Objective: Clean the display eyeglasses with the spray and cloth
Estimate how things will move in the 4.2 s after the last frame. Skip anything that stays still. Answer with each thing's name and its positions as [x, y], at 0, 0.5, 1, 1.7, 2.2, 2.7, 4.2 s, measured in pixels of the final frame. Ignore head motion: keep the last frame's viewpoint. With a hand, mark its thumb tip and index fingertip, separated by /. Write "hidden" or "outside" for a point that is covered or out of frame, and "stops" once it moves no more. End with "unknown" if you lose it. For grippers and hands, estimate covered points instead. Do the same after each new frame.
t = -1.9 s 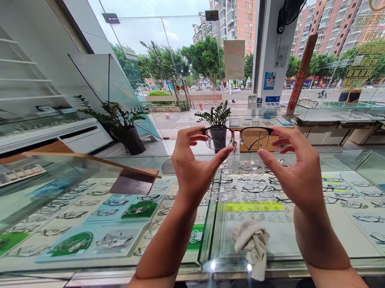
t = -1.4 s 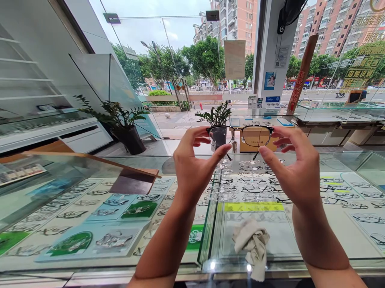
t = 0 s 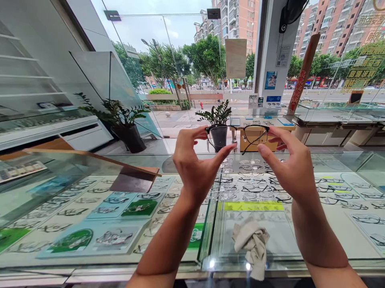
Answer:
left hand: [234, 145]/[208, 128] [235, 144]/[208, 129] [233, 142]/[210, 126] [230, 139]/[209, 119] [236, 146]/[206, 127] [236, 144]/[210, 127] [239, 148]/[212, 127]
right hand: [258, 144]/[263, 127] [255, 145]/[257, 131] [256, 143]/[262, 128] [268, 147]/[268, 125] [281, 128]/[270, 127] [276, 128]/[272, 131] [277, 128]/[275, 132]

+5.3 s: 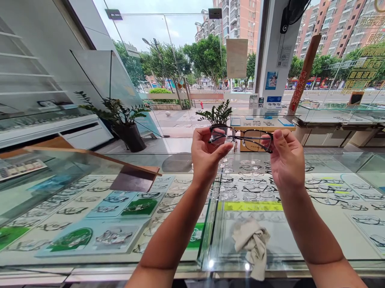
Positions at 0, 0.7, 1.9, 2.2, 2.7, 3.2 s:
black-rimmed eyeglasses with metal bridge: [241, 138] [243, 136] [238, 150] [258, 138] [304, 164] [310, 173]
left hand: [231, 145]/[211, 132] [225, 133]/[232, 138] [241, 141]/[248, 154] [239, 146]/[236, 147] [247, 213]/[238, 219] [236, 247]/[232, 259]
right hand: [274, 129]/[269, 136] [251, 146]/[250, 141] [243, 159]/[238, 157] [258, 153]/[258, 150] [305, 168]/[304, 169] [311, 176]/[307, 177]

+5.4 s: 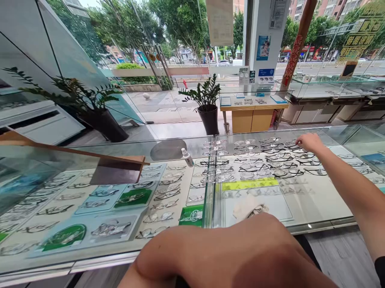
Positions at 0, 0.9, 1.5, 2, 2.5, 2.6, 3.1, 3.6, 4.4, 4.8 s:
thin black eyeglasses with tag: hidden [303, 135] [258, 140] [238, 153] [238, 156] [238, 156] [240, 155] [240, 148] [251, 141] [265, 140]
right hand: [299, 143]/[295, 145] [301, 138]/[300, 138] [258, 138]/[259, 137] [242, 158]/[235, 157] [239, 154]/[240, 156] [240, 155]/[240, 157] [243, 156]/[246, 158] [248, 148]/[251, 151] [255, 144]/[253, 145] [266, 142]/[264, 142]

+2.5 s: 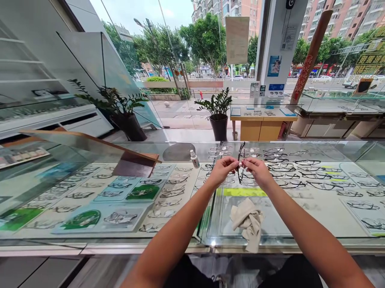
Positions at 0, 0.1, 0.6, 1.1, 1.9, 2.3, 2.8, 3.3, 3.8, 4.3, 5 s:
thin black eyeglasses with tag: [241, 162] [241, 162] [243, 162] [244, 154] [255, 148] [267, 149] [265, 149] [255, 154] [245, 162] [241, 165] [250, 159]
small spray bottle: [195, 159] [195, 159] [195, 159] [195, 159] [195, 159] [195, 159] [191, 155] [213, 160] [226, 160] [227, 162] [237, 166]
left hand: [240, 161]/[237, 165] [240, 161]/[237, 164] [227, 153]/[226, 156] [223, 153]/[223, 148] [243, 165]/[241, 163] [202, 150]/[193, 143] [198, 153]/[197, 154] [207, 140]/[217, 160] [231, 153]/[231, 161] [231, 155]/[230, 159] [243, 165]/[239, 165]
right hand: [242, 160]/[243, 163] [242, 161]/[243, 164] [245, 162]/[249, 164] [250, 155]/[254, 158] [258, 152]/[256, 152] [268, 150]/[267, 151] [264, 150]/[264, 150] [249, 156]/[252, 158] [240, 165]/[243, 167] [237, 169]/[240, 170] [248, 158]/[249, 160]

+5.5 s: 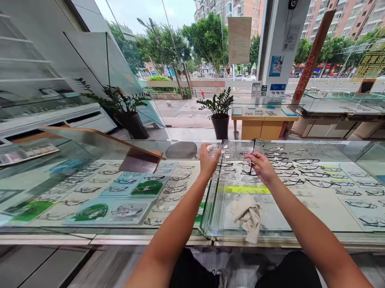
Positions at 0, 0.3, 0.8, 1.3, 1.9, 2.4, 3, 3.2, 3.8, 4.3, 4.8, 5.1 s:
thin black eyeglasses with tag: [252, 156] [252, 157] [252, 156] [252, 155] [256, 154] [256, 153] [259, 151] [259, 152] [252, 156] stops
small spray bottle: [212, 150] [190, 151] [189, 152] [190, 153] [192, 156] stops
beige cleaning cloth: [247, 215] [247, 215] [247, 215] [247, 215] [247, 215] [247, 215] [238, 171] [235, 165] [239, 175] [242, 176] stops
left hand: [217, 149]/[212, 148] [194, 153]/[191, 149] [196, 156]/[191, 151] [196, 156]/[188, 152] [246, 179]/[239, 180] [249, 208]/[247, 201] [232, 160]/[229, 160] [232, 156]/[228, 156] [244, 163]/[243, 161] [249, 168]/[241, 165] [252, 173]/[249, 164] [249, 166]/[249, 164]
right hand: [249, 155]/[252, 158] [248, 156]/[252, 158] [249, 155]/[253, 157] [249, 155]/[253, 157] [252, 152]/[255, 155] [252, 152]/[255, 155] [257, 151]/[258, 153] [259, 151]/[259, 153] [250, 157]/[247, 154] [248, 159]/[248, 159] [245, 162]/[246, 161] [245, 161]/[248, 159]

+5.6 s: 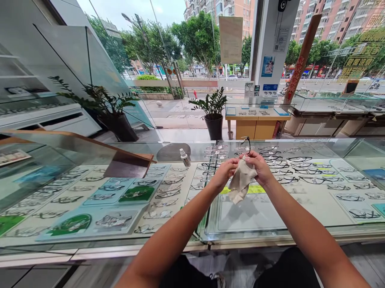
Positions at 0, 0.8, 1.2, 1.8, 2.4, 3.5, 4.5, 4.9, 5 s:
beige cleaning cloth: [241, 179] [239, 179] [239, 178] [241, 176] [237, 175] [237, 176] [237, 179] [235, 175] [233, 170]
left hand: [242, 167]/[241, 165] [244, 165]/[246, 166] [244, 168]/[246, 168] [245, 168]/[245, 164] [240, 162]/[242, 158] [243, 168]/[244, 160] [239, 161]/[243, 162] [232, 156]/[236, 161] [229, 153]/[234, 158]

